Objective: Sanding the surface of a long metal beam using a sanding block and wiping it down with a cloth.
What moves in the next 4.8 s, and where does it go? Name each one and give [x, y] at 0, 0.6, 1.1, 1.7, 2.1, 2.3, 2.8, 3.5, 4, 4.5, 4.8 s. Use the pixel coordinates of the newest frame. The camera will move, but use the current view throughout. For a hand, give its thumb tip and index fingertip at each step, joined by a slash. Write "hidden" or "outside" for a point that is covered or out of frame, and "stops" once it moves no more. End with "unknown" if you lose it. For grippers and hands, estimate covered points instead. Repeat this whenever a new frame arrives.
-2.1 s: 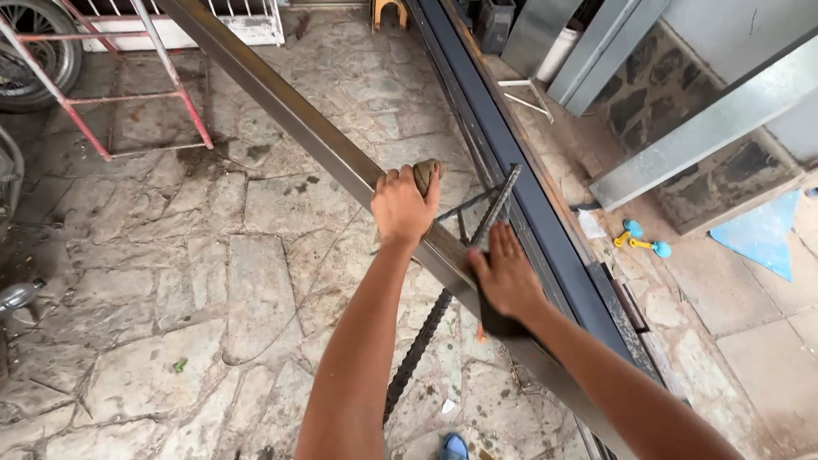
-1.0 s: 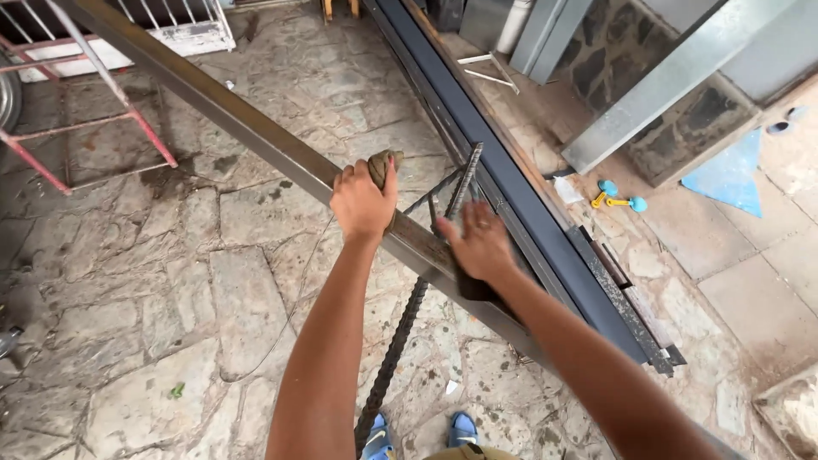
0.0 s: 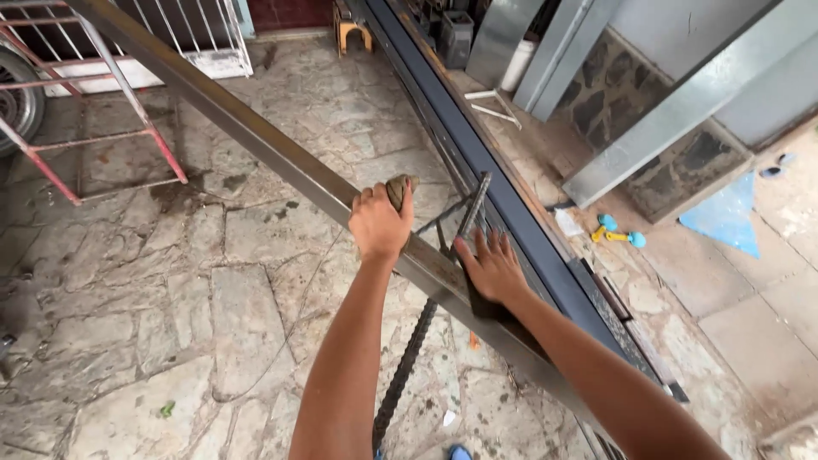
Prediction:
dark sandpaper sheet: [484, 296] [473, 307] [476, 300] [518, 341] [519, 325] [510, 351] [530, 339] [538, 356] [515, 355] [541, 376] [534, 376]
right hand: [466, 260]/[458, 231] [432, 247]/[454, 221] [447, 246]/[469, 220] [478, 277]/[501, 246] [480, 269]/[505, 240] [461, 292]/[487, 252] [486, 275]/[513, 245] [494, 297]/[522, 264] [474, 300]/[505, 260] [484, 315]/[523, 275] [476, 311]/[514, 274]

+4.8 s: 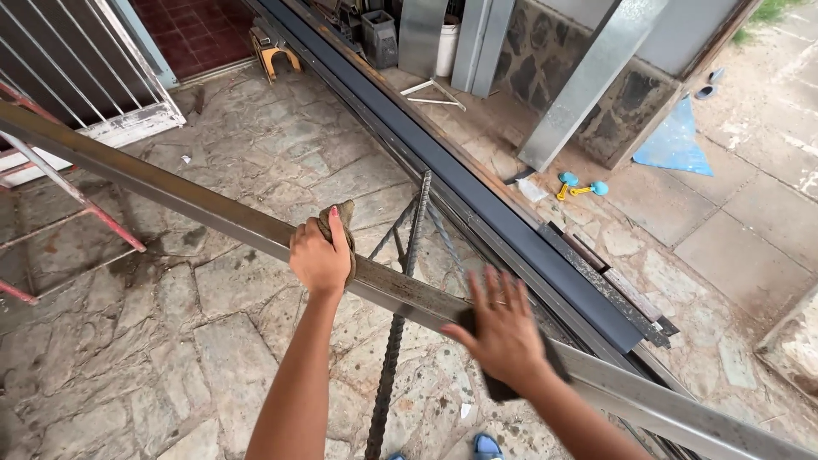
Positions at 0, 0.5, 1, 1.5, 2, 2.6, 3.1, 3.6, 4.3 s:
dark sandpaper sheet: [509, 365] [537, 344] [502, 353] [548, 371] [550, 358] outside [717, 450] [715, 450] [732, 458]
olive-brown cloth: [339, 227] [338, 227] [340, 230] [337, 227] [297, 264] [417, 282] [426, 308] [537, 351] [404, 294]
left hand: [336, 214]/[325, 233] [336, 213]/[325, 232] [335, 214]/[327, 233] [337, 214]/[326, 232] [244, 264]/[276, 247] [425, 316]/[404, 263] [416, 344]/[424, 250] [552, 342]/[551, 364] [375, 292]/[386, 257]
right hand: [438, 318]/[469, 269] [488, 292]/[512, 265] [459, 307]/[475, 273] [484, 319]/[514, 284] [509, 300]/[533, 289] [713, 367]/[741, 360] [690, 360]/[713, 348] [696, 365]/[721, 350] [707, 376]/[730, 355]

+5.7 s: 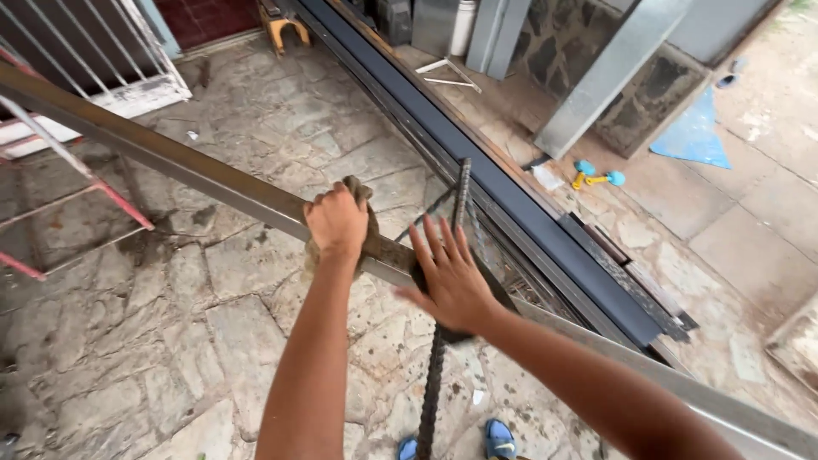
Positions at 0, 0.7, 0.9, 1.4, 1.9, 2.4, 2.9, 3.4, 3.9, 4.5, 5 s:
dark sandpaper sheet: [458, 300] [500, 338] [567, 339] [563, 346] [644, 401] [718, 409] [685, 382] [692, 404] [804, 436] [733, 405] [754, 416]
olive-brown cloth: [351, 224] [352, 231] [352, 227] [351, 240] [351, 233] [347, 239] [346, 237] [345, 236] [346, 235] [337, 234] [336, 230]
left hand: [361, 203]/[343, 202] [366, 205]/[359, 182] [378, 198]/[363, 182] [431, 214]/[403, 225] [413, 212]/[383, 222] [410, 212]/[381, 223] [408, 212]/[380, 222] [406, 209]/[378, 220] [405, 203]/[373, 232] [398, 199]/[366, 222] [396, 198]/[364, 222]
right hand: [394, 286]/[414, 220] [441, 298]/[477, 242] [524, 281]/[568, 253] [518, 293]/[558, 257] [584, 355]/[621, 312] [650, 352]/[666, 331] [641, 317]/[681, 314] [634, 338]/[673, 312] [772, 387]/outside [698, 377]/[752, 361] [728, 395]/[782, 377]

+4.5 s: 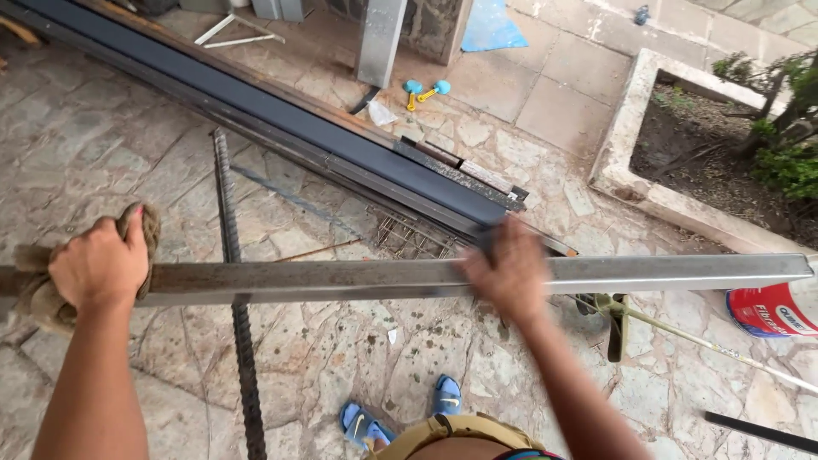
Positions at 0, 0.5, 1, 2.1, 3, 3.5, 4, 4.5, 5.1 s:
dark sandpaper sheet: [505, 262] [520, 264] [516, 293] [591, 252] [459, 306] [450, 300] [386, 282] [344, 318] [330, 287]
left hand: [138, 206]/[117, 246] [134, 206]/[113, 248] [133, 209]/[111, 245] [128, 207]/[111, 245] [130, 210]/[114, 262] [136, 210]/[121, 253] [140, 210]/[126, 248] stops
right hand: [472, 253]/[511, 219] [495, 258]/[533, 221] [472, 319]/[524, 257] [551, 241]/[585, 224] [410, 350]/[451, 262] [379, 345]/[430, 262] [323, 327]/[370, 247] [292, 384]/[326, 284] [281, 355]/[318, 262]

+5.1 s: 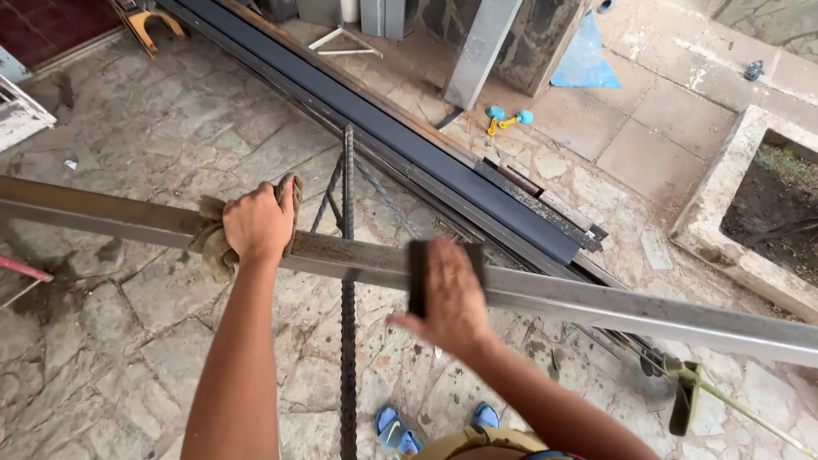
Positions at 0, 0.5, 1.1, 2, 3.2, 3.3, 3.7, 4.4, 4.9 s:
dark sandpaper sheet: [442, 277] [430, 302] [412, 263] [416, 257] [369, 271] [395, 273] [401, 268] [390, 271] [372, 251]
right hand: [388, 330]/[435, 252] [380, 359]/[416, 269] [364, 301]/[405, 231] [364, 302]/[399, 230] [337, 330]/[355, 237] [356, 335]/[375, 243] [349, 327]/[381, 237] [339, 324]/[366, 236] [332, 301]/[367, 227]

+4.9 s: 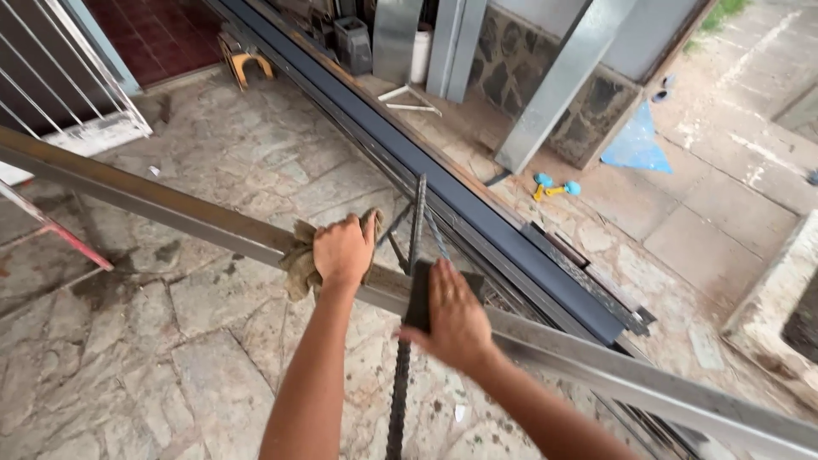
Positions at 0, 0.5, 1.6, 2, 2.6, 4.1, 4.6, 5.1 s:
dark sandpaper sheet: [438, 298] [466, 337] [465, 339] [495, 327] [484, 345] [455, 327] [421, 319] [448, 334]
right hand: [395, 339]/[435, 274] [413, 382]/[457, 295] [407, 395]/[455, 303] [437, 372]/[484, 287] [434, 401]/[475, 311] [417, 379]/[456, 295] [377, 361]/[420, 276] [411, 383]/[445, 289]

